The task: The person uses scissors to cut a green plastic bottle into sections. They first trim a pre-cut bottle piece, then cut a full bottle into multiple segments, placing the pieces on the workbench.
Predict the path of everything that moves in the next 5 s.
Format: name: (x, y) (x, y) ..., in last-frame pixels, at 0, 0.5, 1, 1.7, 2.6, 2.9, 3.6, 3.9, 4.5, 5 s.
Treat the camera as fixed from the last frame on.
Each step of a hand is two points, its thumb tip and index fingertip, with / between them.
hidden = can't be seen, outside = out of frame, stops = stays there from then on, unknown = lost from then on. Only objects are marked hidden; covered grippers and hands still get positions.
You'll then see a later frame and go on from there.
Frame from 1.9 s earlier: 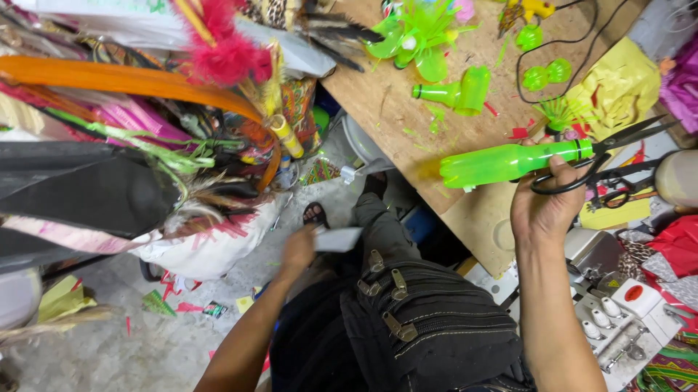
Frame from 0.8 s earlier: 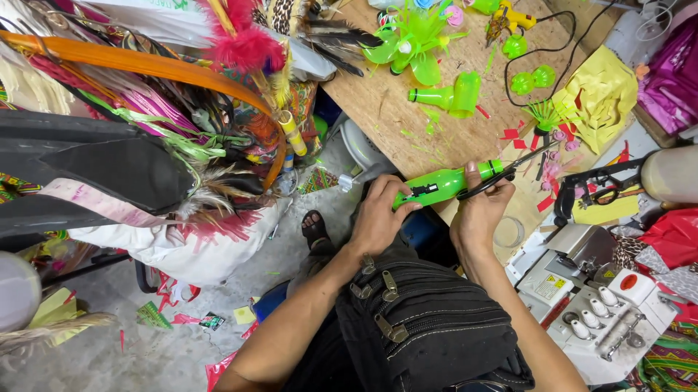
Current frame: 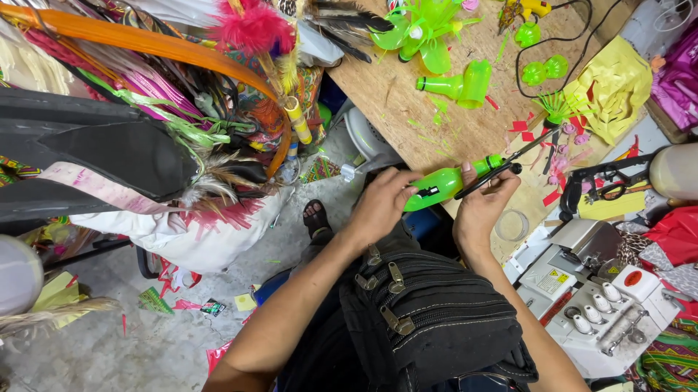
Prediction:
green plastic bottle: (445, 183) (442, 182) (446, 181) (460, 175) (414, 203) (427, 174) (416, 114) (424, 108) (435, 105) (438, 111)
black scissors: (505, 166) (499, 166) (507, 166) (525, 165) (462, 170) (499, 170) (471, 172) (479, 165) (484, 157) (497, 162)
small black label scrap: (429, 192) (421, 188) (425, 189) (410, 221) hidden hidden hidden hidden hidden hidden
left hand: (415, 188)/(421, 176) (412, 196)/(407, 193) (411, 191)/(409, 189) (400, 220)/(400, 217) (385, 215)/(387, 192) (428, 183)/(424, 160) (432, 119)/(419, 113) (436, 112)/(426, 109) (450, 111)/(435, 104) (452, 122)/(443, 108)
right hand: (470, 165)/(493, 172) (463, 167)/(487, 175) (468, 165)/(493, 175) (488, 160)/(514, 171) (432, 175)/(452, 180) (484, 166)/(485, 174) (470, 171)/(446, 186) (474, 166)/(460, 186) (481, 163)/(476, 186) (489, 165)/(486, 189)

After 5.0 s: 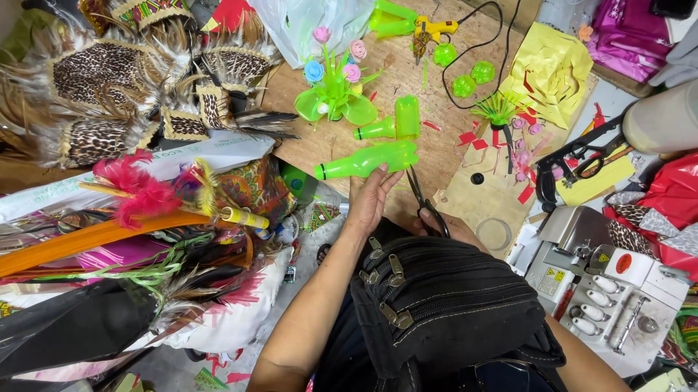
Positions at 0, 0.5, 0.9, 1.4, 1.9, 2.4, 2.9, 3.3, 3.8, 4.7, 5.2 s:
green plastic bottle: (371, 160) (371, 163) (375, 162) (377, 163) (376, 159) (390, 150) (391, 162) (400, 165) (412, 162) (394, 166) (399, 169)
black scissors: (422, 203) (424, 205) (427, 205) (425, 204) (427, 205) (427, 205) (466, 168) (465, 165) (467, 191) (422, 209) (419, 211)
left hand: (386, 167)/(376, 156) (386, 163)/(377, 156) (390, 164)/(380, 159) (391, 164)/(382, 159) (391, 164)/(386, 154) (395, 151)/(368, 159) (398, 152)/(376, 163) (433, 173)/(395, 159) (440, 193)/(403, 158) (384, 193)/(383, 158) (385, 193)/(384, 158)
right hand: (416, 209)/(421, 230) (416, 208)/(421, 233) (417, 209)/(422, 233) (415, 211)/(418, 233) (419, 213)/(422, 234) (422, 215)/(426, 234) (451, 170)/(449, 178) (447, 168)/(449, 174) (456, 182)/(447, 196) (418, 216)/(428, 238) (414, 217)/(421, 238)

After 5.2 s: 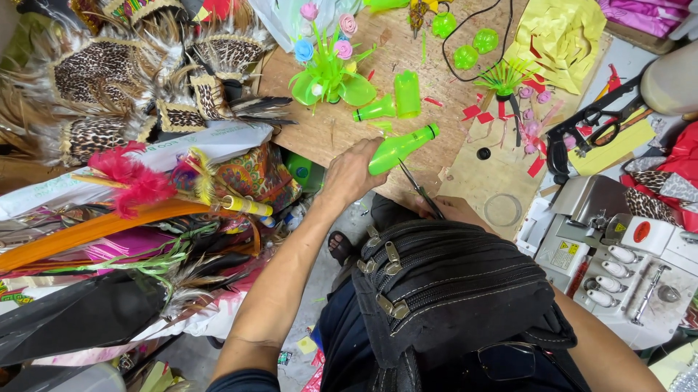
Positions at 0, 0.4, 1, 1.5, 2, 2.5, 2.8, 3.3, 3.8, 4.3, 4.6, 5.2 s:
green plastic bottle: (399, 149) (399, 153) (402, 150) (398, 151) (402, 149) (405, 150) (414, 147) (408, 135) (407, 147) (416, 154) (417, 149) (421, 145)
black scissors: (421, 191) (419, 191) (420, 190) (420, 190) (422, 190) (422, 190) (422, 194) (434, 184) (428, 184) (428, 181) stops
left hand: (387, 175)/(384, 139) (386, 178)/(385, 144) (386, 175)/(386, 139) (385, 177)/(383, 142) (389, 175)/(385, 141) (390, 175)/(391, 142) (398, 172)/(400, 135) (402, 166)/(399, 133) (394, 174)/(393, 145) (403, 182)/(404, 149) (402, 174)/(404, 138) (400, 170)/(406, 133)
right hand: (416, 197)/(424, 219) (410, 201)/(420, 227) (418, 198)/(427, 222) (416, 197)/(422, 221) (416, 194)/(427, 218) (434, 202)/(436, 223) (427, 204)/(429, 216) (427, 191)/(436, 213) (426, 192)/(437, 212) (420, 188)/(431, 210) (423, 186)/(432, 209) (427, 187)/(431, 211)

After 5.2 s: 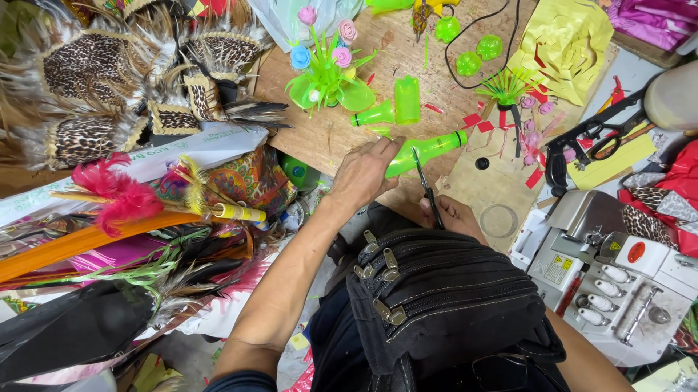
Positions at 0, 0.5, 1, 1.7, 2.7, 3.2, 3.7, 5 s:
green plastic bottle: (418, 155) (415, 155) (420, 152) (421, 152) (428, 147) stops
black scissors: (428, 191) (426, 189) (429, 189) (432, 188) (439, 186) (439, 186) (439, 187) (439, 181)
left hand: (395, 178)/(403, 142) (401, 187)/(402, 138) (411, 177)/(405, 141) (409, 174)/(406, 132) (418, 173)/(415, 130) (412, 173)/(412, 131) (413, 154)/(389, 99) (412, 172)/(408, 132)
right hand: (422, 199)/(425, 224) (419, 199)/(424, 221) (422, 202)/(424, 216) (423, 197)/(427, 216) (435, 205)/(437, 214) (433, 203)/(433, 217) (434, 205)/(437, 214) (432, 199)/(433, 212)

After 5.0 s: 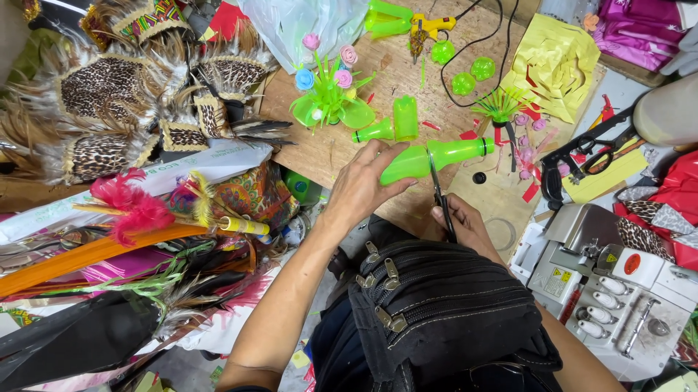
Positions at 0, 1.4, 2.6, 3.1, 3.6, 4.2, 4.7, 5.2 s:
green plastic bottle: (429, 159) (402, 164) (418, 142) (424, 140) (425, 146) (422, 146) (418, 147) (420, 152)
black scissors: (438, 193) (448, 197) (464, 173) stops
left hand: (412, 184)/(408, 146) (411, 177)/(401, 145) (383, 134)/(395, 125) (391, 130)/(404, 123) (390, 132)/(407, 129) (388, 130)/(408, 129) (385, 127)/(407, 130) (387, 130)/(409, 135)
right hand: (431, 210)/(433, 223) (442, 209)/(448, 227) (466, 200)/(473, 190) (475, 199)/(479, 197) stops

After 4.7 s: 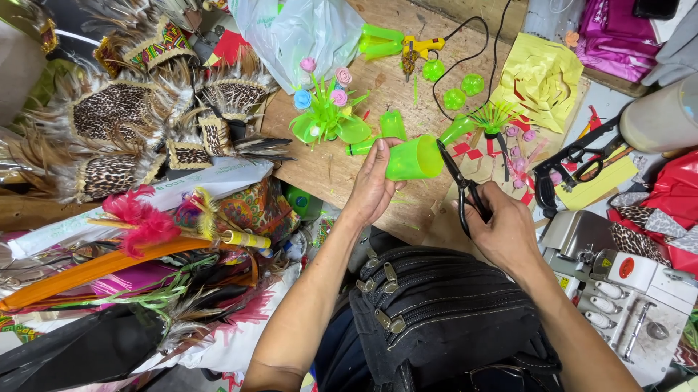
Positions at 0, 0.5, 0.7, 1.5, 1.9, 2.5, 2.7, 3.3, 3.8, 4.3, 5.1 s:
left hand: (380, 140)/(401, 143) (382, 143)/(404, 148) (382, 143)/(404, 147) (385, 144)/(405, 151) (384, 137)/(405, 157) (385, 136)/(404, 165) (382, 135)/(402, 164) (383, 139)/(408, 153) (389, 147)/(409, 163) (396, 142)/(405, 172) (386, 151)/(398, 150)

